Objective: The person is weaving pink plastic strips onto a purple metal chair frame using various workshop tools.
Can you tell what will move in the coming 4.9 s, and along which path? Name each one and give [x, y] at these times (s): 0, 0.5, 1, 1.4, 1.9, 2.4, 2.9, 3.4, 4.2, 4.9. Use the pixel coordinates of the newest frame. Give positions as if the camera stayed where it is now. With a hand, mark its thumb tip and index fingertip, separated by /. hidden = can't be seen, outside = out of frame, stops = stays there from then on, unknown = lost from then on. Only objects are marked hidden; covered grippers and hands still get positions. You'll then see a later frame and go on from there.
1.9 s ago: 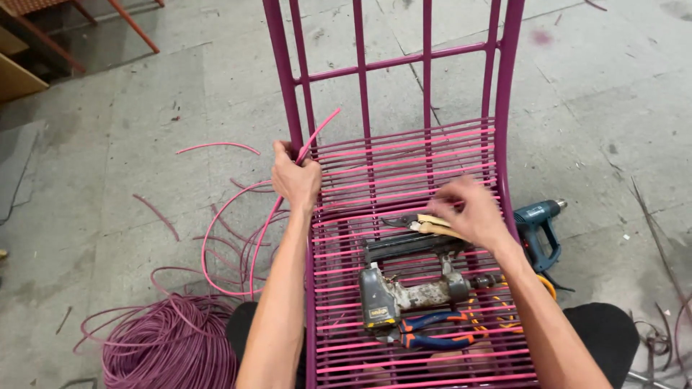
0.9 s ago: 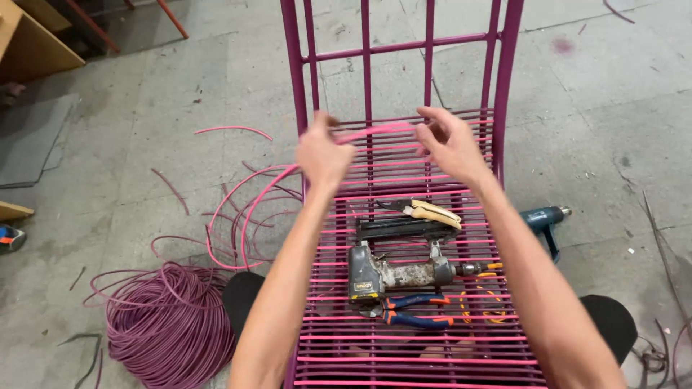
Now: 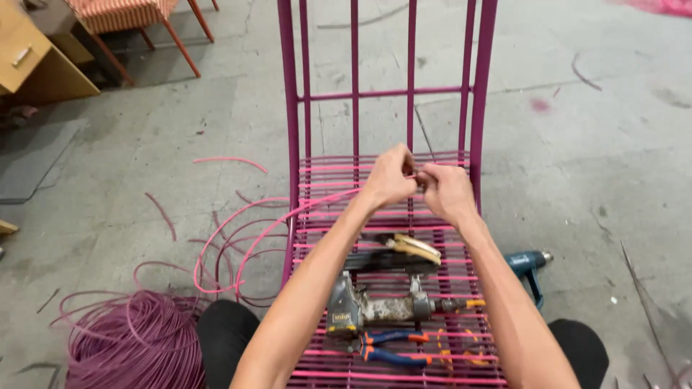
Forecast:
pink and purple plastic strip pair: [303, 207] [284, 194] [286, 191] [280, 191] [282, 186] [281, 187] [304, 176] [313, 174] [308, 175] [308, 170]
purple metal chair frame: [385, 221] [388, 214] [390, 208] stops
left hand: [412, 177]/[405, 163] [330, 164]/[332, 156] [330, 150]/[327, 140] [321, 143]/[306, 126] [320, 141]/[305, 124] [319, 141]/[305, 125] [362, 149]/[359, 128] [404, 148]/[412, 140] [408, 140]/[414, 131] [414, 133]/[411, 129]
right hand: [421, 176]/[420, 177] [459, 144]/[455, 141] [466, 145]/[465, 143] [472, 136]/[469, 138] [468, 133]/[468, 136] [466, 133]/[466, 135] [468, 137]/[467, 137] [457, 179]/[493, 147] [453, 187]/[479, 152] [457, 191]/[494, 161]

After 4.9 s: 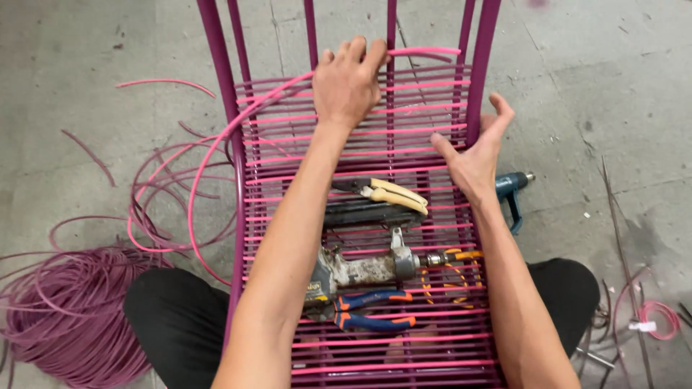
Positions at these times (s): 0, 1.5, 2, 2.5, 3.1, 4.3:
pink and purple plastic strip pair: [240, 118] hidden hidden hidden [254, 117] [231, 163]
right hand: [438, 136]/[488, 95] [433, 129]/[434, 121] [443, 138]/[437, 138] [448, 109]/[445, 102] [456, 103]/[439, 103] [443, 128]/[440, 123]

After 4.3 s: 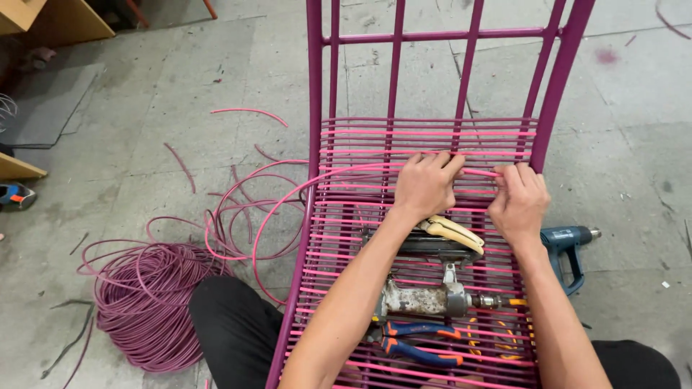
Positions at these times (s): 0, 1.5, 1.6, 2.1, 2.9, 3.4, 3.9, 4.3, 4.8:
pink and purple plastic strip pair: [303, 187] [322, 187] [320, 189] [315, 189] [313, 186] [326, 180] [337, 167] [352, 160] [349, 157]
left hand: [458, 175]/[459, 163] [451, 179]/[448, 178] [450, 179]/[447, 177] [449, 179]/[445, 176] [446, 177]/[442, 175] [442, 176]/[439, 173] [440, 172]/[438, 170] stops
right hand: [500, 178]/[498, 173] [493, 182]/[496, 179] [492, 181]/[496, 179] [489, 180]/[494, 179] [486, 180]/[491, 178] [482, 179]/[489, 177] [496, 174]/[502, 171] [541, 122]/[551, 103] [536, 119]/[538, 116]

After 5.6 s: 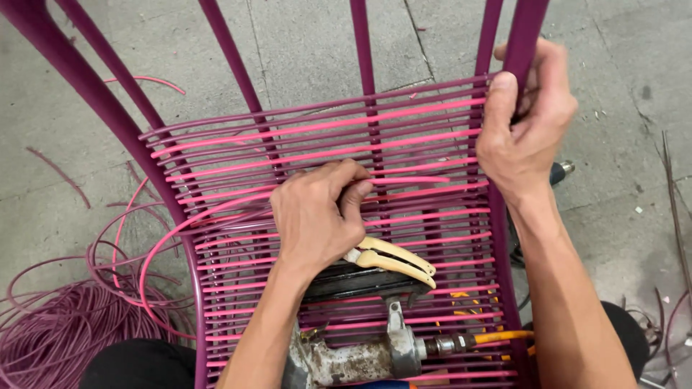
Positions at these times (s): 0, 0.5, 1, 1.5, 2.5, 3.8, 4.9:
pink and purple plastic strip pair: [192, 220] [194, 179] [218, 162] [199, 174] [204, 182] [204, 179] [225, 145]
left hand: [365, 183]/[362, 180] [391, 152]/[381, 148] [401, 138]/[394, 136] [397, 142]/[395, 137] [387, 143]/[394, 123] [436, 124]/[427, 113] [419, 63]/[420, 57]
right hand: [502, 73]/[505, 65] [512, 103]/[502, 86] [489, 69]/[488, 69] [491, 103]/[516, 61] [464, 137]/[466, 143] [475, 104]/[469, 110] [510, 48]/[506, 54]

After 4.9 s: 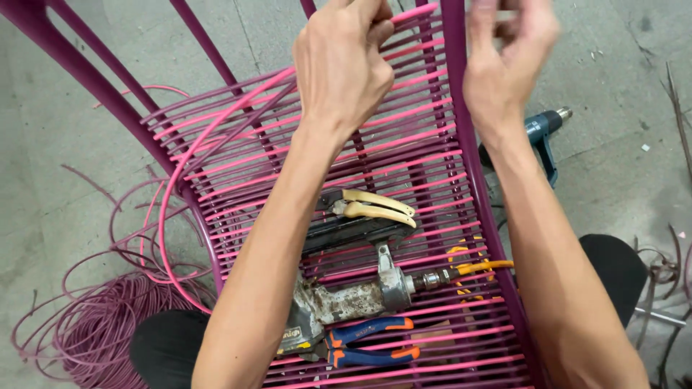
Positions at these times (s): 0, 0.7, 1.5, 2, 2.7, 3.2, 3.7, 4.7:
cream-handled pruning shears: [368, 206] [368, 206] [345, 216] [475, 175] [449, 177] [447, 179] [413, 201] [425, 213]
pink and purple plastic strip pair: [211, 130] [194, 184] [190, 194] [174, 197] [197, 193] [200, 192] [202, 172] [201, 118]
left hand: [383, 25]/[382, 18] [408, 121]/[397, 123] [366, 113]/[359, 125] [357, 119]/[364, 111] [390, 130]/[411, 114] [392, 131]/[413, 118] [386, 85]/[396, 86] unknown
right hand: outside/[472, 2] [459, 128]/[451, 115] [350, 231]/[357, 192] [445, 187]/[439, 162] [428, 173]/[430, 166] [426, 173]/[427, 170] [395, 205]/[422, 198] [461, 38]/[445, 14]

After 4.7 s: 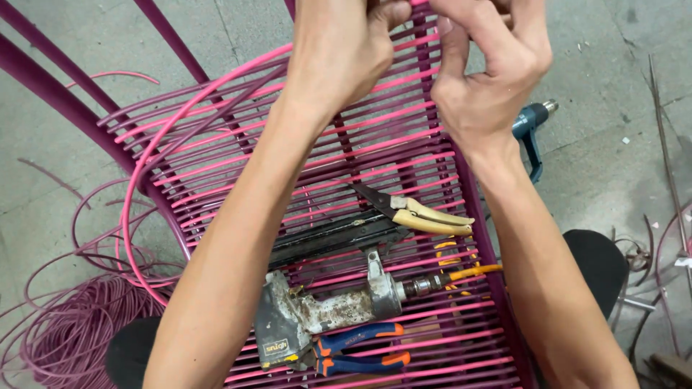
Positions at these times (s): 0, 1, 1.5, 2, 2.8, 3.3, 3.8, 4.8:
pink and purple plastic strip pair: [178, 116] [188, 108] [176, 112] [179, 111] [183, 120] [209, 118] [206, 117] [171, 140]

